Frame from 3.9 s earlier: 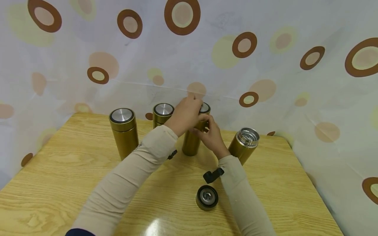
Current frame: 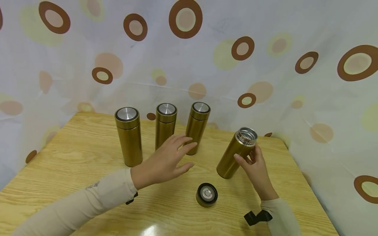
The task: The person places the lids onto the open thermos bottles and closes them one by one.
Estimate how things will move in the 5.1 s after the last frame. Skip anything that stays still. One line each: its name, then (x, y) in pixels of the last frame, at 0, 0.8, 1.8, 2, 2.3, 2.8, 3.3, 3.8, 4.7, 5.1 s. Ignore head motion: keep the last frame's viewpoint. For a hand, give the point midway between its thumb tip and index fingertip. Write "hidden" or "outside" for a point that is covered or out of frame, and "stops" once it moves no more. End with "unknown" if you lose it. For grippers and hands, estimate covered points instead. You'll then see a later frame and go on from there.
gold thermos lid with silver top: (207, 195) (207, 195) (207, 195) (208, 195) (207, 196) (206, 177) (207, 153) (214, 140) (233, 126) (241, 123)
left hand: (199, 152) (203, 168) (211, 191) (212, 192) (211, 193) (211, 177) (213, 152) (218, 138) (239, 125) (250, 123)

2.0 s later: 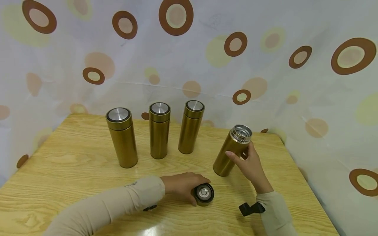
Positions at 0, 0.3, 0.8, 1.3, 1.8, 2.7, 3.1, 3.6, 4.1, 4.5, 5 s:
gold thermos lid with silver top: (204, 194) (204, 194) (201, 176) (202, 151) (208, 139) (226, 124) (234, 120) (245, 127) stops
left hand: (208, 190) (208, 191) (207, 176) (208, 150) (212, 136) (233, 122) (243, 120) (254, 126) (253, 129) stops

